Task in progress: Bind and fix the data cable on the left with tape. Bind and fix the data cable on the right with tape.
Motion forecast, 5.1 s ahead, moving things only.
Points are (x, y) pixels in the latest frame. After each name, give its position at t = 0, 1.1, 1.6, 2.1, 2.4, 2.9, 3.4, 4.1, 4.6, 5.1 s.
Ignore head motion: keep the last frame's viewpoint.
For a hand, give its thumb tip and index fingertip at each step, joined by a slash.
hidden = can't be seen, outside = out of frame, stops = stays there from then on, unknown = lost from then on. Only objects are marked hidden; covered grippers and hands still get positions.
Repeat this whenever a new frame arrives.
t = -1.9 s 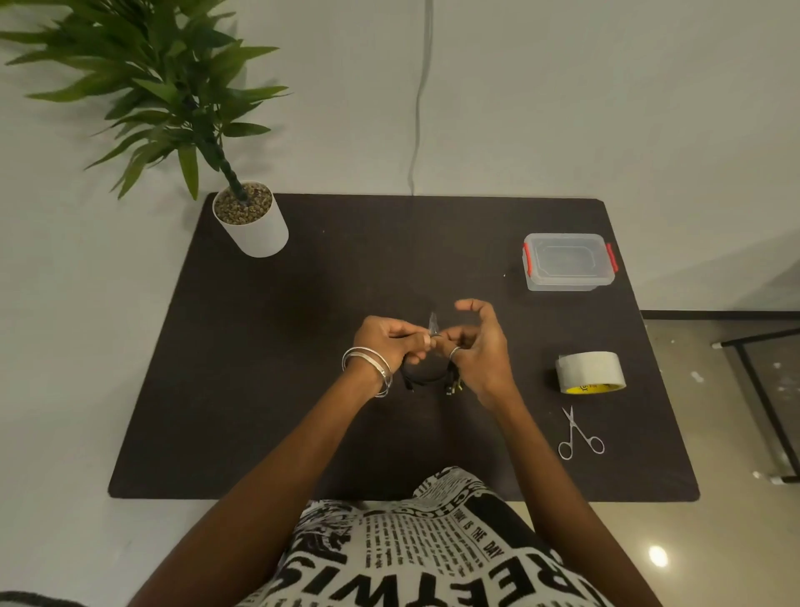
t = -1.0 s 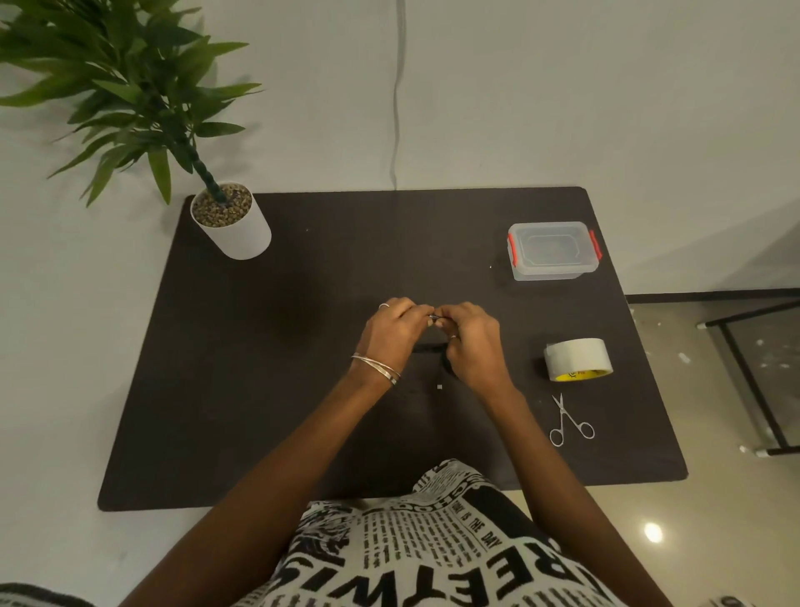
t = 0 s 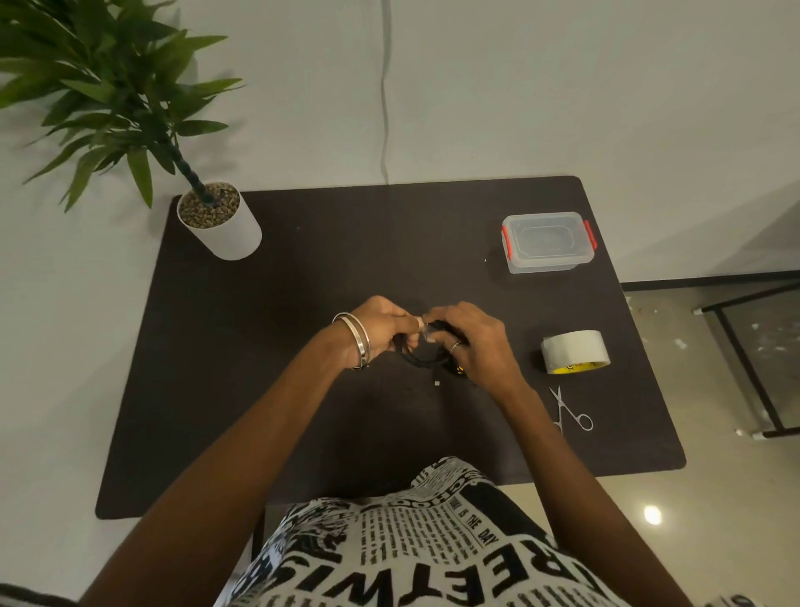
coiled black cable: (424, 348) (431, 356) (434, 348) (431, 347) (417, 348) (388, 362) (365, 375) stops
piece of clear tape: (422, 324) hidden (437, 329) (435, 325) (420, 331) (385, 341) (363, 355) stops
left hand: (419, 327)/(418, 337) (434, 339)/(432, 330) (428, 332)/(430, 313) (429, 322)/(427, 327) (415, 321)/(420, 335) (374, 339)/(383, 349) (330, 360)/(335, 363) (475, 334)/(484, 335) (555, 344)/(553, 346) (555, 345)/(559, 344)
right hand: (432, 332)/(429, 315) (438, 319)/(438, 334) (440, 326)/(435, 332) (442, 320)/(434, 311) (433, 334)/(427, 316) (406, 357)/(407, 342) (380, 372)/(383, 363) (590, 324)/(593, 313) (570, 375)/(571, 329) (576, 372)/(574, 329)

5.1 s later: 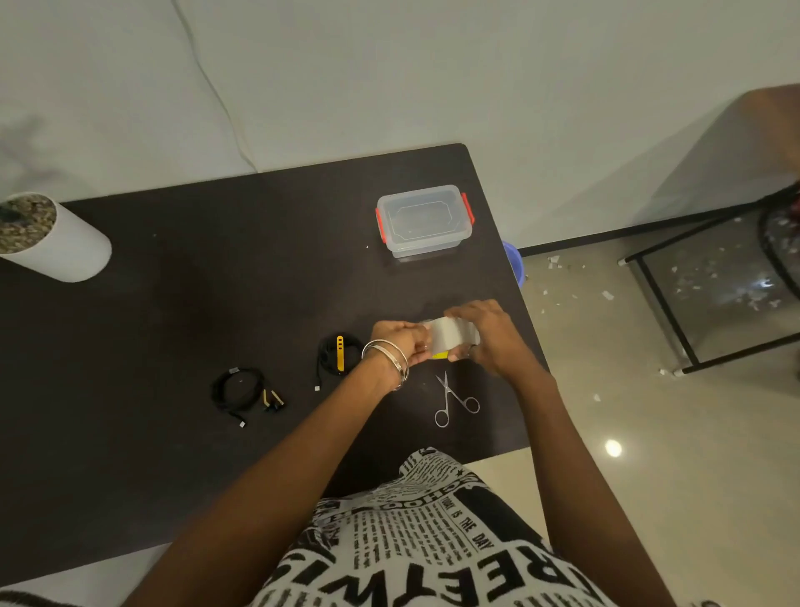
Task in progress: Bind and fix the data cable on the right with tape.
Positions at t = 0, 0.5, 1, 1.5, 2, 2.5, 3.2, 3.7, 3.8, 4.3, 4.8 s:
small metal scissors: (452, 400) (452, 400) (452, 400) (444, 404) (446, 400) (469, 390) (454, 384) (452, 375) (459, 373) (443, 386) (442, 379)
left hand: (427, 334)/(427, 333) (432, 340)/(429, 333) (434, 354)/(429, 336) (427, 346)/(428, 334) (429, 345)/(428, 335) (429, 345)/(428, 335) (440, 343)/(432, 335) (437, 355)/(436, 335) (438, 350)/(437, 336) (430, 346)/(431, 333) (424, 347)/(432, 332)
right hand: (451, 358)/(448, 313) (450, 360)/(471, 303) (445, 417)/(465, 402) (453, 418)/(458, 420) (439, 421)/(454, 412) (471, 407)/(475, 396) (466, 397)/(470, 380) (460, 385)/(454, 388) (464, 383)/(462, 390) (435, 389)/(436, 417) (436, 380)/(434, 411)

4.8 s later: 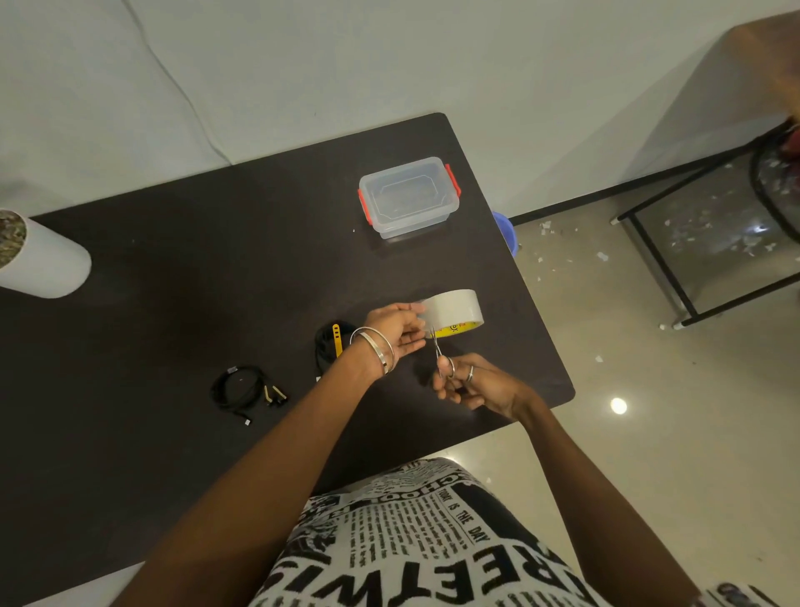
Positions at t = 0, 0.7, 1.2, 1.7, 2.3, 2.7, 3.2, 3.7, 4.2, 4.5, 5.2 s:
small metal scissors: (441, 357) (441, 351) (438, 344) (439, 346) (437, 343) (438, 348) (439, 342) (439, 335) stops
right hand: (435, 359)/(436, 390) (436, 359)/(445, 383) (432, 348)/(441, 380) (434, 343)/(439, 381) (433, 344)/(439, 381) (429, 354)/(443, 382) (432, 342)/(443, 373) (429, 339)/(442, 366) (428, 337)/(439, 364) stops

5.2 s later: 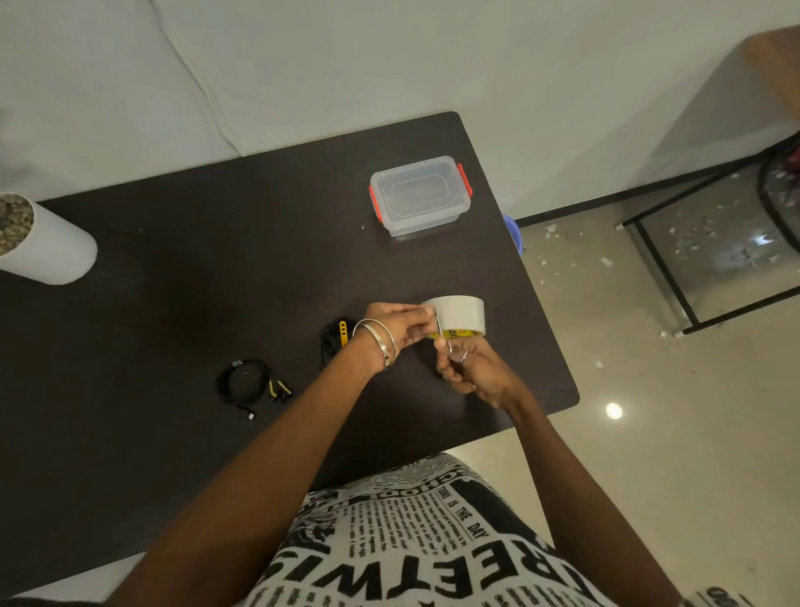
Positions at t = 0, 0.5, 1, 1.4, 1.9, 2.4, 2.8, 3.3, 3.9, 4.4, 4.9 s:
small metal scissors: (444, 337) (446, 336) (462, 301) (471, 295) (530, 310) (470, 364) (480, 375) stops
piece of clear tape: hidden hidden (432, 307) (418, 303) (400, 310) (370, 317) (327, 316) (311, 301) (383, 288) (386, 288) (344, 272)
left hand: (433, 315)/(432, 313) (431, 311)/(432, 313) (437, 308)/(437, 312) (420, 307)/(424, 306) (396, 312)/(402, 306) (363, 320)/(373, 313) (319, 318)/(331, 314) (281, 317)/(280, 306) (359, 324)/(366, 313) (337, 345)/(333, 345) (332, 318)/(340, 316)
right hand: (433, 340)/(443, 365) (434, 337)/(446, 364) (451, 324)/(465, 297) (460, 309)/(477, 298) (509, 321)/(512, 332) (481, 388)/(488, 378) (322, 323)/(331, 324) (319, 313)/(305, 314) (385, 316)/(380, 296) (385, 318)/(384, 296) (334, 329)/(344, 278)

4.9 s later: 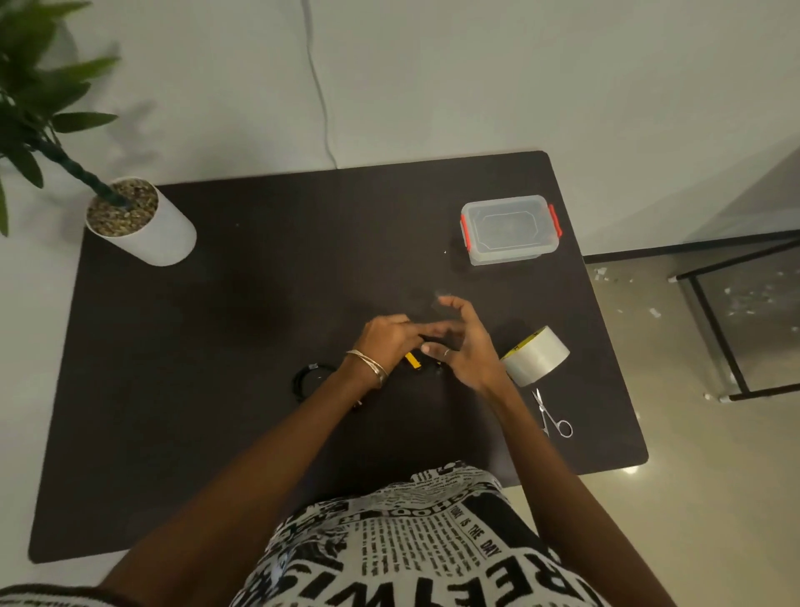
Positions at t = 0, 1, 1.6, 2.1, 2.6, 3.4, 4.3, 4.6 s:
black cable with yellow strap: (418, 357) (407, 361) (409, 361) (414, 360) (416, 356) (418, 357) (428, 350) (433, 349)
piece of clear tape: (439, 298) (454, 286) (448, 282) (455, 288) (435, 304) (424, 308) (434, 323) (435, 325)
left hand: (421, 340)/(424, 338) (406, 334)/(415, 323) (408, 334)/(413, 318) (415, 331)/(417, 325) (417, 321)/(420, 314) (420, 326)/(424, 332) (426, 338)/(428, 325) (421, 320)/(428, 320)
right hand: (422, 351)/(437, 303) (421, 348)/(455, 289) (428, 345)/(449, 278) (428, 340)/(453, 287) (424, 328)/(426, 317) (430, 333)/(452, 278) (451, 343)/(442, 315) (452, 347)/(445, 318)

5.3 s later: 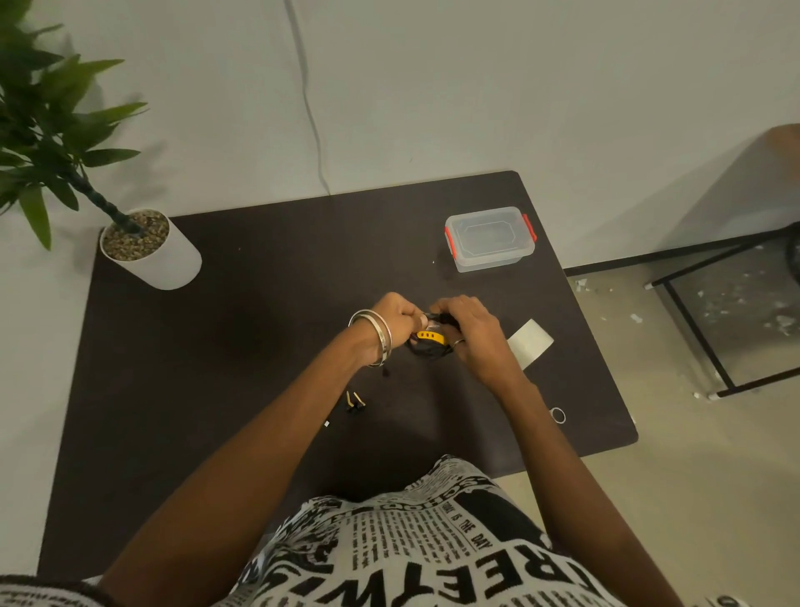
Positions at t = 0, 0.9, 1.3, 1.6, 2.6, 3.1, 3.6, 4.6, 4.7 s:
black cable with yellow strap: (432, 337) (433, 344) (435, 342) (437, 339) (438, 339) (431, 334) (419, 342) (389, 360) (392, 360)
left hand: (422, 320)/(427, 332) (426, 334)/(429, 334) (428, 325)/(431, 318) (430, 322)/(436, 313) (428, 322)/(419, 288) (418, 327)/(416, 309) (407, 325)/(412, 314) (327, 340)/(338, 337) (343, 342)/(352, 338)
right hand: (443, 329)/(434, 310) (441, 331)/(437, 322) (445, 326)/(442, 322) (450, 313)/(445, 321) (448, 317)/(454, 304) (437, 327)/(432, 328) (427, 326)/(422, 315) (398, 359)/(402, 366) (402, 364)/(412, 365)

